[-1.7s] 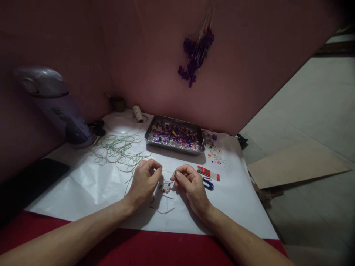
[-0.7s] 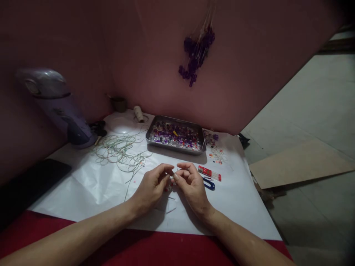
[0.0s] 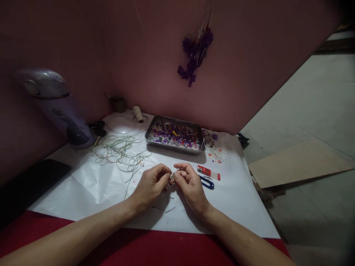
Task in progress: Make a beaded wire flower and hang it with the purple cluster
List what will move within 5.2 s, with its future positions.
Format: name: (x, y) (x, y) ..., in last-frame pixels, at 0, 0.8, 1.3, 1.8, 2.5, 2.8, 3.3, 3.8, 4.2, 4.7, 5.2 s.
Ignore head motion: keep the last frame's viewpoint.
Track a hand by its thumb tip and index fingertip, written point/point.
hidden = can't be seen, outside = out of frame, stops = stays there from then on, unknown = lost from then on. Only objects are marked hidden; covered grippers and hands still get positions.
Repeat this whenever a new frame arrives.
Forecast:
right hand: (174, 172)/(175, 167) (170, 177)/(171, 177) stops

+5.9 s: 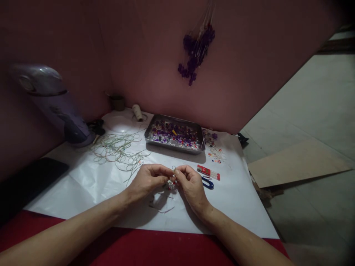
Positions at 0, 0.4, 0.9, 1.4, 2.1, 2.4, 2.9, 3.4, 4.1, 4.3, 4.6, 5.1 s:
wire piece with red and clear beads: (171, 184) (171, 183) (171, 186) (170, 186) (168, 186) (167, 185) (168, 185) (166, 186) stops
left hand: (172, 179)/(175, 175) (174, 176)/(173, 176) (169, 172)/(167, 175) (168, 174)/(166, 177) (172, 175)/(170, 170) (173, 176)/(173, 176) (174, 173)/(173, 177) (175, 174)/(172, 177) (172, 170)/(169, 166) (172, 170)/(168, 166) (173, 173)/(169, 168) (171, 170)/(169, 167)
right hand: (175, 170)/(175, 174) (175, 170)/(175, 174) (175, 171)/(175, 175) (174, 172)/(174, 176) (172, 174)/(171, 179) (172, 175)/(171, 180) (174, 172)/(173, 176) (176, 170)/(175, 175) (182, 167)/(181, 173) (182, 168)/(181, 169) (172, 177)/(168, 175) (173, 176)/(172, 181)

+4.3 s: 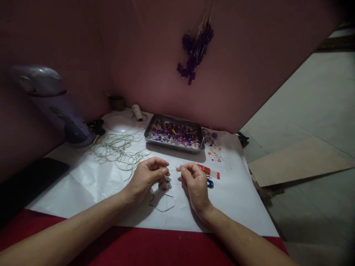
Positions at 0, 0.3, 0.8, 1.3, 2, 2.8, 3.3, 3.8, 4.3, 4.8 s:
left hand: (171, 169)/(168, 165) (173, 171)/(169, 167) (171, 169)/(168, 166) (173, 174)/(168, 164) (167, 172)/(162, 160) (170, 174)/(164, 163) (170, 174)/(165, 163) (170, 174)/(166, 163) (173, 178)/(174, 175) (173, 177)/(171, 175)
right hand: (182, 167)/(181, 168) (172, 176)/(168, 174) (173, 175)/(172, 180) (172, 175)/(171, 178) (171, 176)/(171, 183) (170, 177)/(169, 182) (172, 179)/(173, 186) (172, 178)/(173, 185) (173, 176)/(174, 181) (172, 174)/(171, 178)

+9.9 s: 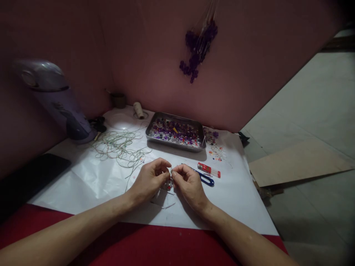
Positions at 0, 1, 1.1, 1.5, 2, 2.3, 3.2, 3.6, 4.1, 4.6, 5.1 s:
left hand: (172, 173)/(171, 169) (171, 169)/(172, 173) (171, 170)/(171, 173) (169, 168)/(171, 172) (166, 169)/(169, 172) (170, 172)/(173, 174) (171, 169)/(170, 173) (169, 169)/(169, 175) (169, 170)/(168, 177) (170, 170)/(169, 175) (171, 169)/(172, 174)

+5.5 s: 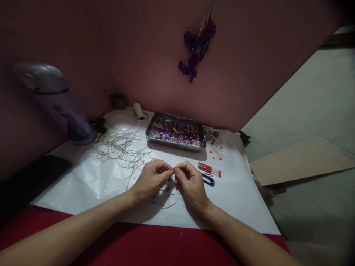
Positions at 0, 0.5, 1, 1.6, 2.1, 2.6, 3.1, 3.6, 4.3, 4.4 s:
right hand: (175, 168)/(175, 172) (181, 163)/(180, 169) (173, 171)/(174, 171) (174, 170)/(174, 173) stops

